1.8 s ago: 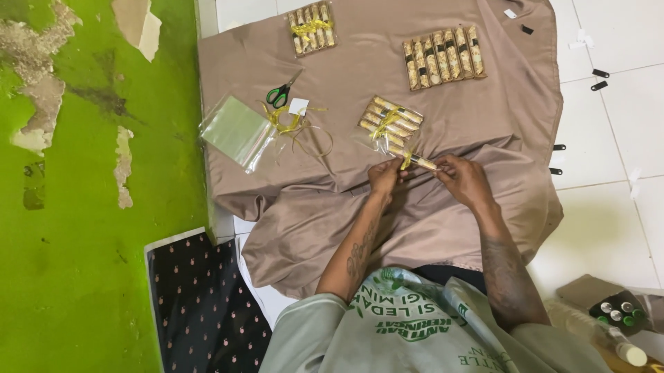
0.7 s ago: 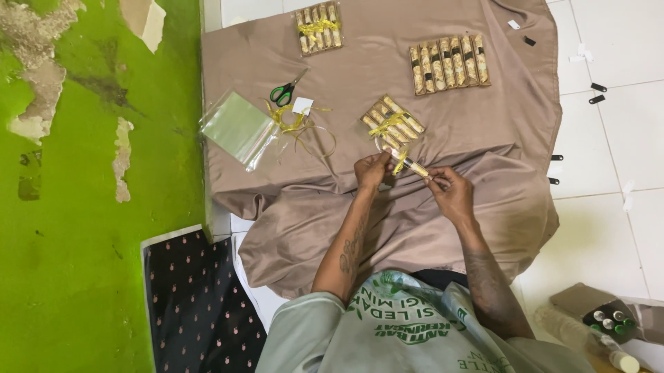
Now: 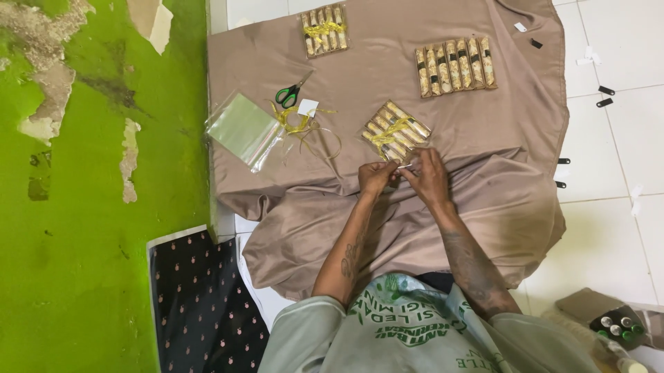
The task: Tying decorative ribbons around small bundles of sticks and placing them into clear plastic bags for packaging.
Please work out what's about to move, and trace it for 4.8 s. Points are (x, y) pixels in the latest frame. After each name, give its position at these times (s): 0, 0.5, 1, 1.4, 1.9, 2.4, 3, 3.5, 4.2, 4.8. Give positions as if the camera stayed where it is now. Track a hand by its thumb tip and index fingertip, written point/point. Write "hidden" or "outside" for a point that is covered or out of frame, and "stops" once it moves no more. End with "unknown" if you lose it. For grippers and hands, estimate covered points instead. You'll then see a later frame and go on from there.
clear bag of ribbon-tied sticks: (395, 134) (394, 134) (389, 143) (390, 143) (390, 145) (388, 148) (397, 171) (403, 147) (387, 155) (388, 155)
wrapped stick with yellow bow: (387, 149) (380, 145) (371, 141) (370, 141) (370, 145) (368, 149) hidden hidden hidden hidden
left hand: (399, 163)/(395, 167) (397, 162)/(392, 168) (386, 192)/(377, 157) (376, 172)/(377, 162) (373, 173)/(379, 166) (376, 176)/(378, 172) (374, 163)/(379, 151) (378, 153)/(376, 151) (360, 138)/(353, 123) (335, 109)/(329, 100)
right hand: (401, 171)/(413, 151) (413, 165)/(417, 131) (419, 182)/(418, 153) (416, 170)/(415, 163) (417, 171)/(409, 162) (415, 172)/(408, 168) (425, 154)/(421, 145) (384, 117)/(380, 119) (404, 125)/(409, 110) (450, 181)/(447, 175)

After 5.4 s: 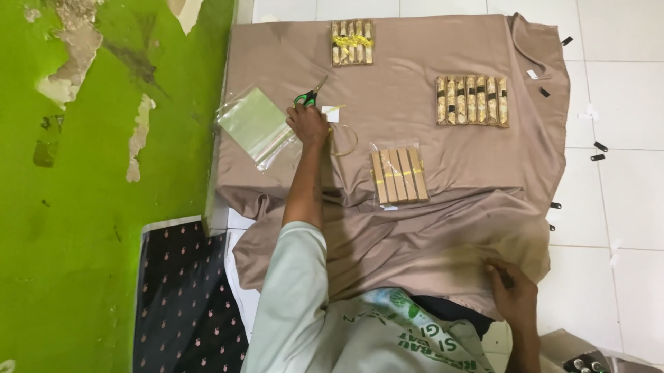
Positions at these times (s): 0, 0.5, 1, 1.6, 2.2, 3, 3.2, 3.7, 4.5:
small black card with white back: (331, 114) (328, 104) (323, 113) (328, 127) (368, 155) (388, 142) (393, 143) (401, 148) (394, 173)
left hand: (321, 115)/(314, 112) (315, 109)/(318, 88) (321, 120)/(328, 115) (321, 137)/(323, 124) (387, 207)/(358, 150) (386, 166)/(368, 164) (388, 162)/(366, 154) (386, 166)/(375, 157) (393, 165)/(387, 152)
right hand: (491, 271)/(490, 263) (482, 268)/(482, 263) (481, 270)/(481, 263) (480, 270)/(481, 264) (440, 220)/(448, 205) (396, 145)/(390, 139) (400, 142)/(394, 139) (406, 144)/(402, 150) (397, 159)/(392, 162)

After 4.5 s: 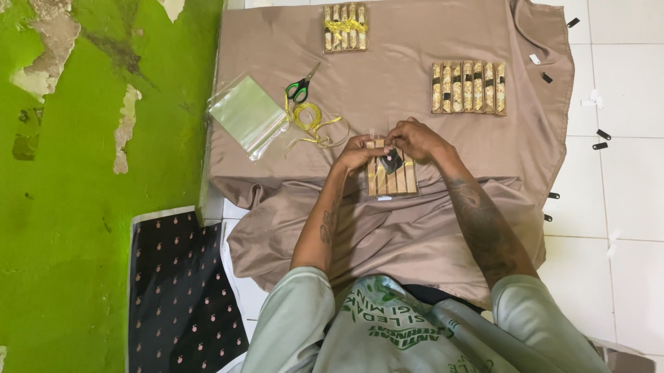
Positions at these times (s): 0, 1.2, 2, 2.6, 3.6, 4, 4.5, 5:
clear bag of ribbon-tied sticks: (391, 169) (396, 149) (397, 148) (395, 150) (397, 148) (397, 149) (394, 146) (391, 150)
left hand: (391, 152)/(385, 139) (396, 154)/(397, 133) (382, 152)/(387, 140) (377, 146)/(368, 151) (375, 142)/(369, 148) (377, 152)/(368, 151) (370, 144)/(370, 133) (368, 153)/(371, 143)
right hand: (395, 146)/(390, 149) (416, 153)/(412, 135) (419, 145)/(415, 139) (422, 147)/(421, 147) (423, 150)/(422, 146) (421, 151)/(424, 150) (416, 155)/(423, 147) (413, 152)/(414, 139)

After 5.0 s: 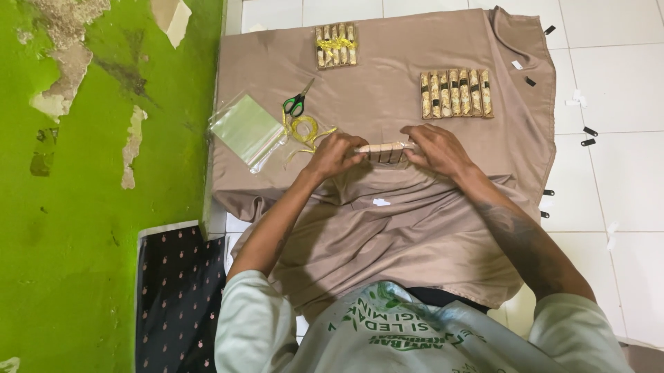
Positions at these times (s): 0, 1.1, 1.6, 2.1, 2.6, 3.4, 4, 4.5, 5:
clear bag of ribbon-tied sticks: (385, 154) (399, 153) (399, 155) (395, 157) (394, 163) (393, 163) (392, 164) (393, 164) (391, 158)
left hand: (362, 158)/(365, 149) (392, 169)/(397, 151) (385, 158)/(387, 137) (376, 147)/(375, 145) (372, 154)/(371, 150) (369, 152)/(355, 141) (368, 155)/(366, 154) (368, 165)/(366, 157) (368, 136)/(363, 140)
right hand: (406, 155)/(405, 142) (415, 149)/(433, 127) (413, 157)/(415, 143) (418, 147)/(418, 145) (415, 153)/(417, 145) (415, 155)/(416, 146) (415, 159)/(415, 149) (414, 166)/(415, 152) (410, 132)/(409, 129)

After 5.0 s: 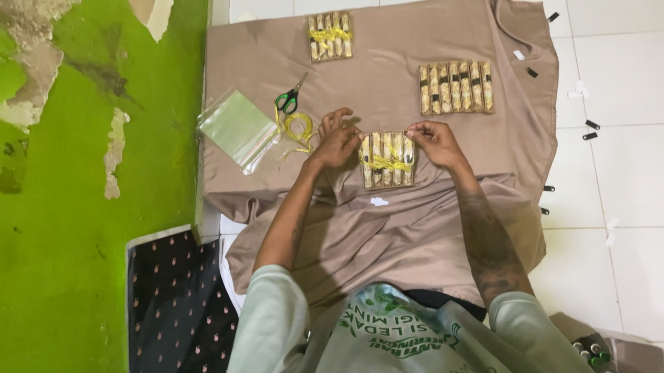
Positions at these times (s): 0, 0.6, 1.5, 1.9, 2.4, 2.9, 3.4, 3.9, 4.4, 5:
clear bag of ribbon-tied sticks: (388, 160) (386, 158) (384, 137) (388, 101) (385, 55) (381, 33) stops
left hand: (364, 136)/(359, 140) (358, 136)/(350, 135) (324, 170)/(309, 162) (311, 220)/(288, 211) (311, 211)/(296, 206) (310, 210)/(299, 205) (312, 211)/(300, 208) (310, 211)/(299, 207) (314, 216)/(300, 210) (314, 218)/(300, 212)
right hand: (408, 132)/(407, 128) (398, 135)/(413, 127) (370, 162)/(378, 137) (371, 122)/(382, 99) (373, 77)/(380, 54) (368, 56)/(375, 32) (363, 53)/(376, 28) (385, 113)/(392, 92) (472, 218)/(486, 204) (475, 222)/(486, 212)

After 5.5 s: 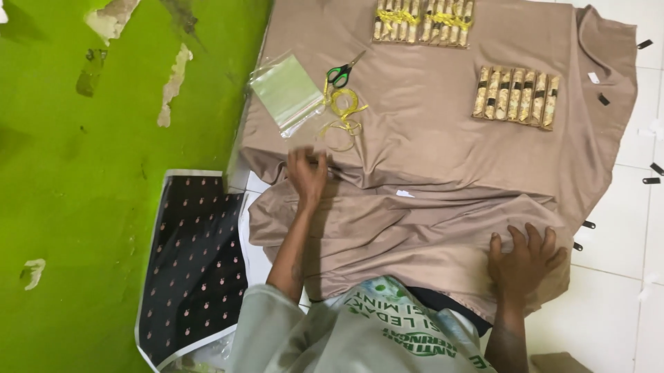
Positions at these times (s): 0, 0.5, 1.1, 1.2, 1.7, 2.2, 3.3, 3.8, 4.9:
short piece of yellow ribbon: (326, 91) (325, 90) (300, 107) (320, 125) (406, 225) (445, 196) (400, 135) (401, 133) (398, 126)
wrapped stick with black band: (481, 92) (481, 92) (481, 92) (481, 92) (481, 92) (481, 92) (478, 90) (448, 152) (444, 160)
left hand: (321, 153)/(312, 149) (322, 102)/(318, 85) (289, 86)/(290, 86) (331, 150)/(335, 126) (394, 223)/(390, 224) (400, 184)/(400, 188) (386, 143)/(388, 140) (392, 142)/(386, 134) (428, 157)/(433, 146)
right hand: (499, 236)/(511, 231) (502, 238)/(511, 233) (497, 237)/(509, 233) (486, 233)/(497, 228) (434, 238)/(429, 241) (494, 211)/(483, 217) (468, 115)/(476, 109) (453, 177)/(454, 164) (450, 170)/(449, 161)

